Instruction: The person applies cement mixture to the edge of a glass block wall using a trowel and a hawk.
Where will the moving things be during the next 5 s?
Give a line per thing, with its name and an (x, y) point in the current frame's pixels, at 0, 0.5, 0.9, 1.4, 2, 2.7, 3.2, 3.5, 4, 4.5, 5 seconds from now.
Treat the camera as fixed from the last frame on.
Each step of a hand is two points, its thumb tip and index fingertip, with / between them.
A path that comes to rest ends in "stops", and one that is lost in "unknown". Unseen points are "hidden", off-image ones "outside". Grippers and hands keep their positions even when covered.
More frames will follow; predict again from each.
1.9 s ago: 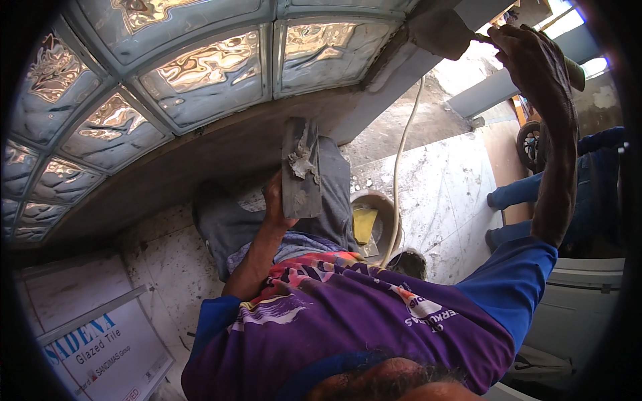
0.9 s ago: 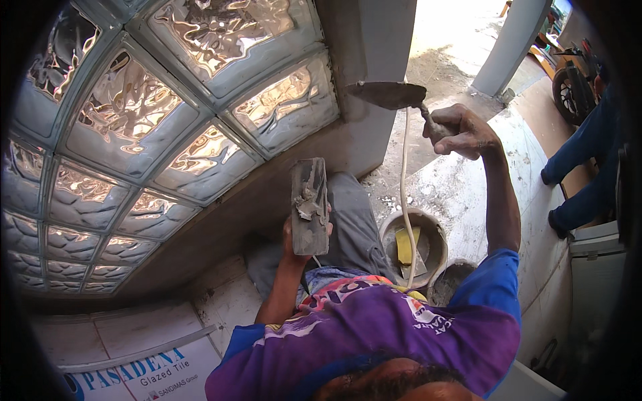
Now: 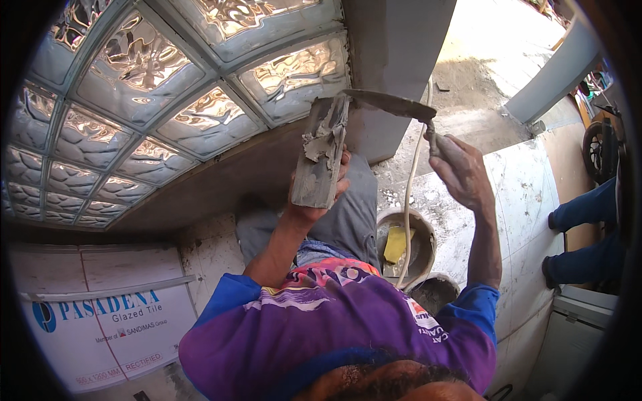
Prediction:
pointed metal trowel with wooden handle: (398, 105) (422, 146) (398, 169) (375, 156) (381, 102) (369, 91) (366, 95) (371, 86) (373, 97) (375, 138) (382, 180)
rectangular hawk with cement mixture: (321, 151) (322, 153) (316, 150) (304, 162) (303, 178) (304, 183) (307, 183) (305, 184) (309, 184) (311, 167) (308, 150)
left hand: (310, 150)/(341, 144) (300, 155)/(335, 144) (321, 184)/(315, 159) (294, 185)/(304, 156) (290, 195)/(300, 168) (296, 198)/(300, 177) (289, 200)/(300, 178) (293, 199)/(302, 177) (293, 201)/(302, 180) (295, 181)/(305, 163) (293, 172)/(306, 146)
right hand: (427, 163)/(431, 144) (442, 171)/(445, 158) (457, 168)/(439, 142) (455, 141)/(422, 112) (403, 141)/(417, 144) (387, 127)/(402, 132) (386, 131)/(401, 135) (387, 122)/(403, 127) (390, 135)/(404, 140) (408, 170)/(421, 162) (436, 192)/(448, 174)

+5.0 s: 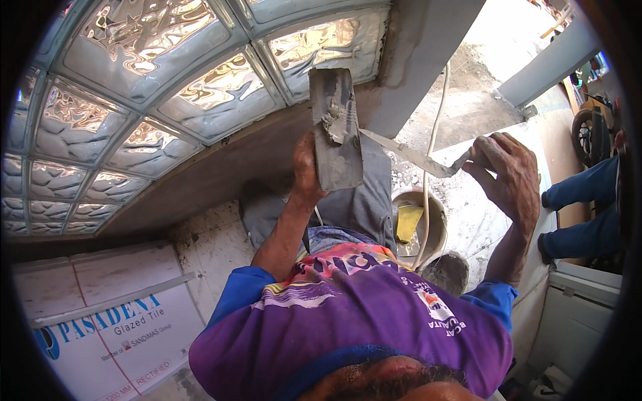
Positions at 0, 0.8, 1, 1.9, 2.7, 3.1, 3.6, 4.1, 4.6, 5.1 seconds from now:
pointed metal trowel with wooden handle: (416, 158) (404, 153) (405, 146) (395, 81) (400, 80) (401, 106) (424, 73) (434, 55) (452, 30) (398, 116)
rectangular hawk with cement mixture: (336, 128) (339, 140) (341, 145) (328, 167) (331, 170) (330, 170) (329, 175) (332, 176) (332, 178) (359, 140)
left hand: (323, 152)/(331, 125) (331, 156)/(338, 130) (325, 156)/(342, 136) (322, 179)/(326, 163) (332, 187)/(331, 164) (331, 189)/(327, 168) (330, 193)/(326, 174) (333, 197)/(330, 175) (334, 194)/(333, 174) (329, 133)/(369, 125)
right hand: (468, 169)/(480, 153) (456, 164)/(468, 150) (456, 158)/(471, 149) (415, 118)/(424, 116) (418, 117)/(425, 114) (425, 139)/(433, 135) (461, 76)/(465, 64) (473, 55)/(476, 46) (490, 39)/(492, 23) (436, 144)/(423, 145)

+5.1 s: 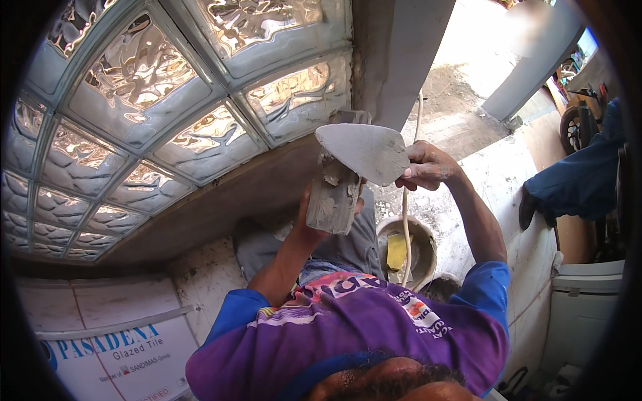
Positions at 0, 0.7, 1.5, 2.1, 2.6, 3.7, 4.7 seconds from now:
pointed metal trowel with wooden handle: (371, 152) (413, 165) (404, 130) (391, 75) (387, 89) (400, 103) (428, 67)
rectangular hawk with cement mixture: (336, 178) (328, 166) (330, 184) (319, 193) (319, 195) (317, 194) (322, 199)
left hand: (307, 174)/(344, 163) (289, 192)/(325, 154) (305, 191)/(331, 167) (302, 200)/(322, 185) (305, 206)/(322, 189) (304, 211)/(320, 190) (313, 215)/(323, 198)
right hand: (408, 175)/(398, 177) (469, 166)/(473, 142) (459, 141)/(468, 120) (411, 119)/(420, 108) (403, 129)/(414, 120) (424, 131)/(433, 115) (457, 85)/(457, 69)

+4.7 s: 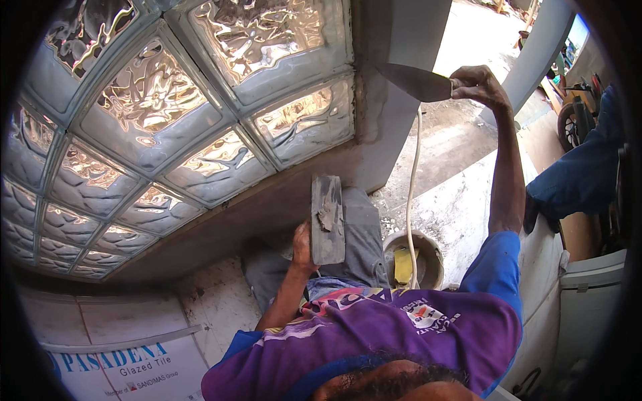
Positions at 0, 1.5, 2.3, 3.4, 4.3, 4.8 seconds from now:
pointed metal trowel with wooden handle: (422, 84) (377, 101) (404, 189) (389, 156) (369, 129) (371, 123)
rectangular hawk with cement mixture: (327, 219) (320, 224) (322, 190) (311, 213) (308, 222) (310, 225)
left hand: (320, 234)/(329, 218) (325, 242)/(320, 222) (298, 205)/(322, 190) (293, 218)/(311, 200) (307, 241)/(306, 221) (310, 242)/(309, 223)
right hand: (451, 99)/(450, 83) (392, 139)/(400, 139) (418, 228)/(417, 221) (384, 208)/(381, 221) (351, 161)/(340, 173) (354, 153)/(342, 168)

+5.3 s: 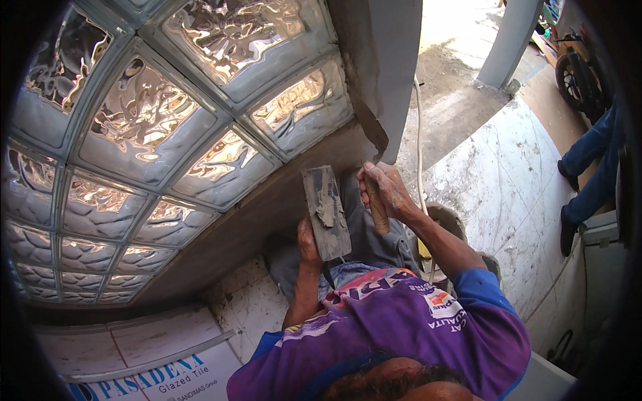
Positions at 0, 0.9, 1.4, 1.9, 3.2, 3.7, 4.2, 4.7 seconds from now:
pointed metal trowel with wooden handle: (373, 128) (397, 173) (392, 167) (380, 169) (370, 96) (369, 72) (379, 95) (368, 72)
rectangular hawk with cement mixture: (326, 213) (318, 187) (318, 189) (325, 189) (330, 210) stops
left hand: (330, 229)/(323, 211) (296, 200)/(317, 181) (296, 215)/(318, 181) (308, 194)/(323, 177) (317, 222)/(331, 203) (321, 227)/(330, 205) (334, 226)/(328, 204) (336, 231)/(326, 208)
right hand: (365, 164)/(361, 180) (435, 211)/(440, 199) (421, 194)/(430, 183) (409, 200)/(420, 193) (352, 140)/(365, 153) (350, 118)/(363, 138) (368, 146)/(378, 165) (353, 116)/(365, 141)

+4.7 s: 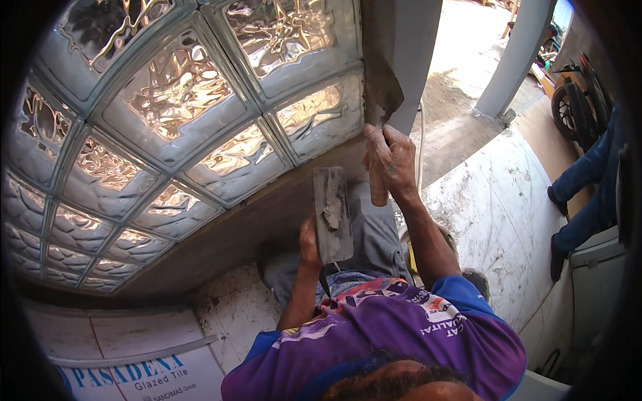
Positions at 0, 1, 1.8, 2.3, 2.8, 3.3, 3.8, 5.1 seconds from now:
pointed metal trowel with wooden handle: (386, 88) (373, 180) (377, 95) (368, 95) (369, 92) (375, 95) (377, 113) (384, 96)
rectangular hawk with cement mixture: (333, 215) (325, 187) (326, 209) (305, 216) (304, 216) (309, 215) (313, 216) (320, 211)
left hand: (339, 235)/(332, 212) (309, 190)/(325, 180) (309, 221)/(324, 199) (284, 223)/(302, 205) (283, 222)/(304, 207) (292, 219)/(308, 205) (297, 221)/(312, 206) (303, 216)/(319, 202)
right hand: (368, 126)/(376, 151) (406, 219)/(431, 214) (354, 146)/(361, 140) (340, 131)/(356, 130) (347, 127)/(355, 135) (356, 132)/(361, 137) (359, 151)/(366, 156) (369, 142)/(371, 155)

